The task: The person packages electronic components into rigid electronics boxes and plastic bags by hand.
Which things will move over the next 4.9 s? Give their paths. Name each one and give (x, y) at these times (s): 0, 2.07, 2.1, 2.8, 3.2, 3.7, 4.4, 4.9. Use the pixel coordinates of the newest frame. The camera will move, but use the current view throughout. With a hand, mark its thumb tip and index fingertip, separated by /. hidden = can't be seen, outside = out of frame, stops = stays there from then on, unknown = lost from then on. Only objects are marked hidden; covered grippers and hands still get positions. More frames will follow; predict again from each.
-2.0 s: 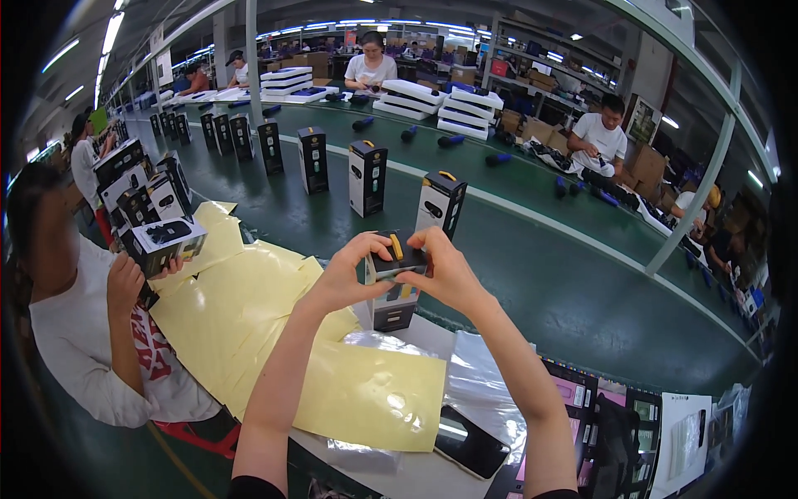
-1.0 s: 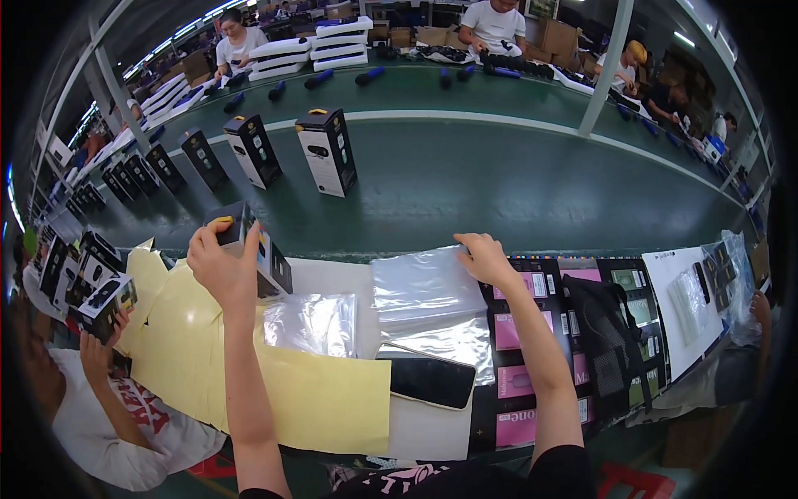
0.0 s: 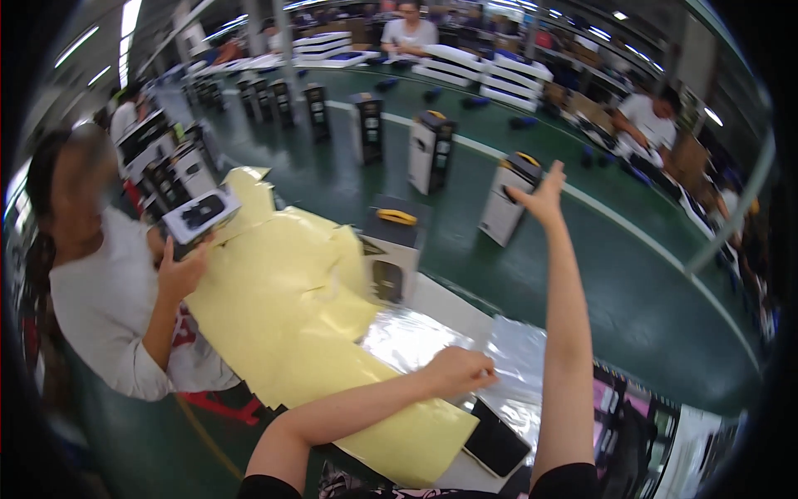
slim black and white product box: (509, 200) (263, 245) (263, 245) (263, 245) hidden hidden hidden hidden
slim black and white product box: (430, 152) (430, 152) (430, 152) (454, 165) (449, 120) (299, 286) (276, 263) (276, 263)
slim black and white product box: (199, 220) (199, 220) (199, 220) (199, 220) (199, 220) (199, 220) (199, 220) (304, 192)
left hand: (492, 380)/(487, 373) (487, 378)/(484, 374) (481, 379)/(479, 375) (481, 386)/(480, 380) (489, 377)/(489, 375) (491, 379)/(494, 377) (484, 380)/(489, 375) (478, 338)/(484, 331)
right hand: (515, 187)/(559, 159) (268, 257)/(289, 254) (250, 280)/(278, 263) (456, 152)/(487, 129) (555, 62)/(537, 66) (321, 249)/(331, 263) (275, 384)/(288, 375) outside

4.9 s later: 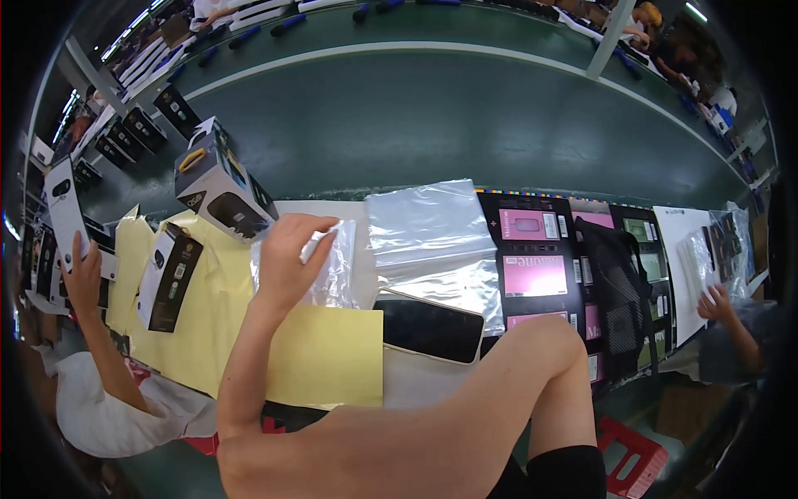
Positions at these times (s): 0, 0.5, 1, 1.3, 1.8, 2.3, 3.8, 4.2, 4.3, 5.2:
slim black and white product box: (176, 167) (209, 147) (170, 131) (218, 32) (392, 127) (464, 132) stops
clear plastic bag: hidden hidden hidden hidden (423, 232) (430, 224) (505, 189) (520, 205) (511, 242) (463, 247)
left hand: (330, 235)/(332, 225) (183, 172)/(176, 168) (156, 136)/(148, 137) (191, 47)/(181, 38) (411, 154)/(383, 127) (440, 255)/(437, 238) (428, 295)/(416, 243) (424, 209)/(417, 175) (412, 174)/(411, 145) (425, 153)/(437, 159)
right hand: outside (476, 230)/(466, 249) (512, 212)/(504, 223) (470, 186)/(468, 178) (460, 195)/(458, 192) (466, 193)/(465, 190) (556, 147)/(551, 138) (614, 143)/(608, 130) (594, 156)/(585, 146) (498, 191)/(491, 193)

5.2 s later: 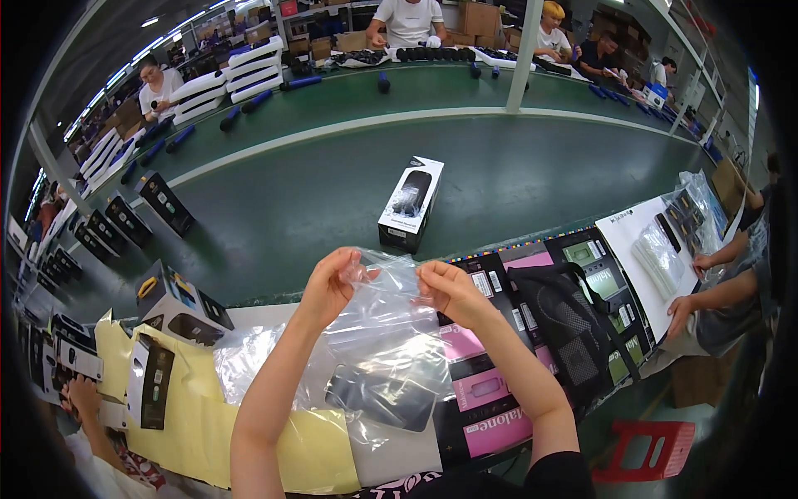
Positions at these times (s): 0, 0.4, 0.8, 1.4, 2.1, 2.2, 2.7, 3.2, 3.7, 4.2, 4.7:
slim black and white product box: (410, 203) (410, 203) (360, 207) (363, 221) (400, 284) (394, 286) (434, 226) (537, 192) (475, 267) stops
clear plastic bag: (387, 337) (394, 300) (389, 268) (331, 237) (382, 287) (376, 289) (429, 220) (533, 189) (473, 262) stops
clear plastic bag: hidden hidden hidden (388, 371) (388, 371) (388, 371) (388, 371) (388, 371) (388, 371) (390, 366) (391, 347)
yellow sticker backing sheet: (297, 452) (297, 452) (297, 452) (297, 452) (297, 452) (297, 452) (297, 452) (297, 452) (297, 447) (291, 433) (298, 430)
left hand: (347, 252)/(360, 254) (381, 229)/(385, 234) (326, 189)/(329, 187) (321, 202)/(341, 200) (364, 232)/(373, 232) (356, 227)/(365, 224) (321, 198)/(319, 182) (330, 178)/(345, 168) (118, 211)/(167, 186) (248, 449)/(212, 433) (261, 471)/(282, 480)
right hand: (425, 270)/(420, 273) (429, 225)/(427, 229) (398, 187)/(397, 191) (384, 179)/(380, 191) (410, 217)/(405, 225) (406, 216)/(404, 223) (431, 212)/(472, 177) (513, 185)/(525, 153) (317, 446)/(279, 425) (361, 366)/(345, 338) (458, 228)/(459, 201)

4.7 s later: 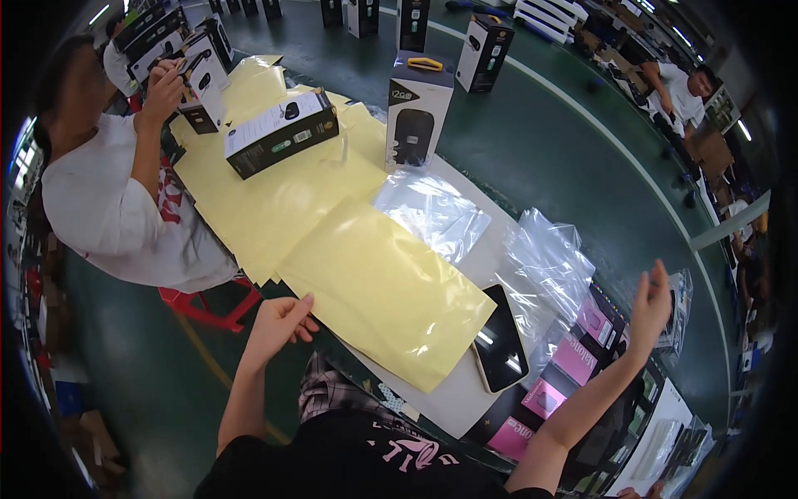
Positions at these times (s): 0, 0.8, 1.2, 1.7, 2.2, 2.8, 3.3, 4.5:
wide speaker box with yellow handle: (418, 111) (418, 111) (418, 111) (418, 111) (418, 111) (418, 111) (418, 111) (510, 239)
yellow sticker backing sheet: (387, 293) (379, 285) (389, 280) (385, 284) (388, 276) (386, 282) (400, 288) (400, 288)
clear round seal sticker: hidden hidden hidden hidden hidden (397, 342) (459, 292) (553, 270)
left hand: (309, 296)/(314, 319) (375, 348)/(370, 339) (400, 331)/(401, 312) (402, 335)/(406, 319) (402, 333)/(405, 314) (386, 347)/(391, 334) (443, 144)/(362, 96) (494, 198)/(532, 224)
right hand: (643, 276)/(656, 261) (417, 326)/(412, 307) (414, 323)/(417, 310) (417, 326)/(424, 318) (420, 325)/(419, 314) (407, 348)/(406, 340) (472, 291)/(475, 285) (555, 282)/(567, 273)

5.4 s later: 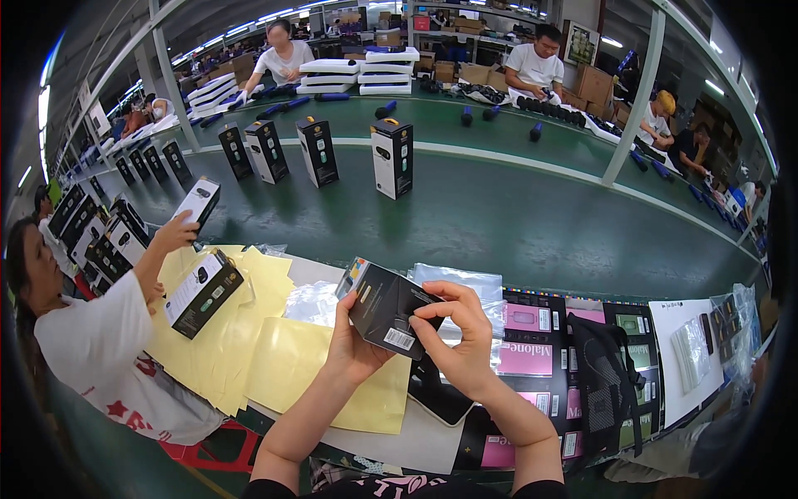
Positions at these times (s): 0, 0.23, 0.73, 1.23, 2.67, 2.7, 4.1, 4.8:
wide speaker box with yellow handle: (390, 308) (393, 309) (388, 316) (327, 239) (499, 229) stops
clear plastic bag: (484, 312) (484, 312) (484, 312) (484, 312) (453, 344) (455, 344) (493, 318) (494, 314)
left hand: (352, 287)/(395, 286) (352, 289)/(393, 288) (353, 292)/(392, 291) (344, 265)/(299, 235) (426, 332)/(420, 300) (426, 331)/(422, 300) (475, 224)/(503, 242) (494, 257)/(492, 249)
right hand: (417, 322)/(422, 311) (406, 326)/(432, 280) (411, 314)/(415, 290) (451, 279)/(444, 267) (465, 324)/(476, 308) (465, 335)/(475, 319) (536, 263)/(525, 267) (546, 262)/(538, 264)

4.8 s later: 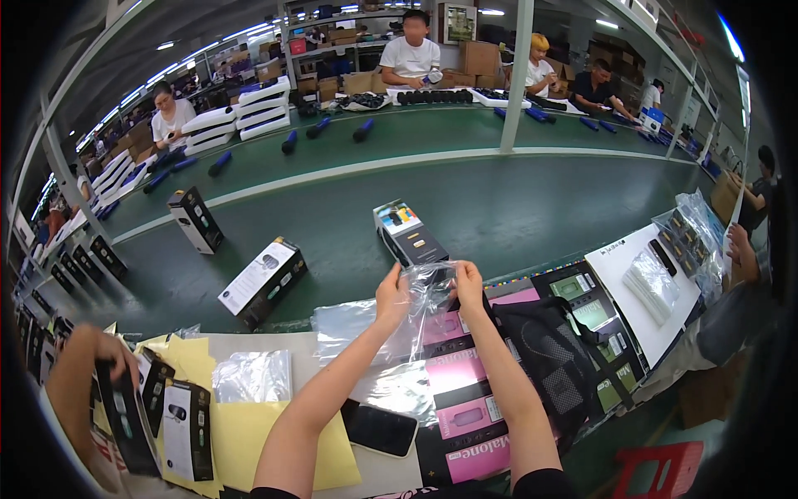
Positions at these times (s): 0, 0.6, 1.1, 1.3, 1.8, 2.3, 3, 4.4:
wide speaker box with yellow handle: (410, 240) (388, 247) (394, 254) (412, 261) (414, 307) (444, 252) (508, 233) (508, 233)
clear plastic bag: (418, 331) (375, 278) (391, 240) (409, 251) (412, 302) (439, 248) (507, 226) (507, 226)
left hand: (401, 272)/(398, 264) (356, 229)/(364, 231) (377, 224)/(383, 226) (391, 257)/(397, 255) (383, 240)/(381, 250) (353, 298)/(345, 289) (378, 446)/(386, 397) (380, 449)/(375, 398)
right hand: (458, 259)/(451, 263) (419, 219)/(415, 223) (424, 233)/(423, 239) (438, 253)/(432, 259) (427, 264)/(437, 265) (449, 250)/(479, 233) (386, 300)/(381, 289) (414, 329)/(408, 324)

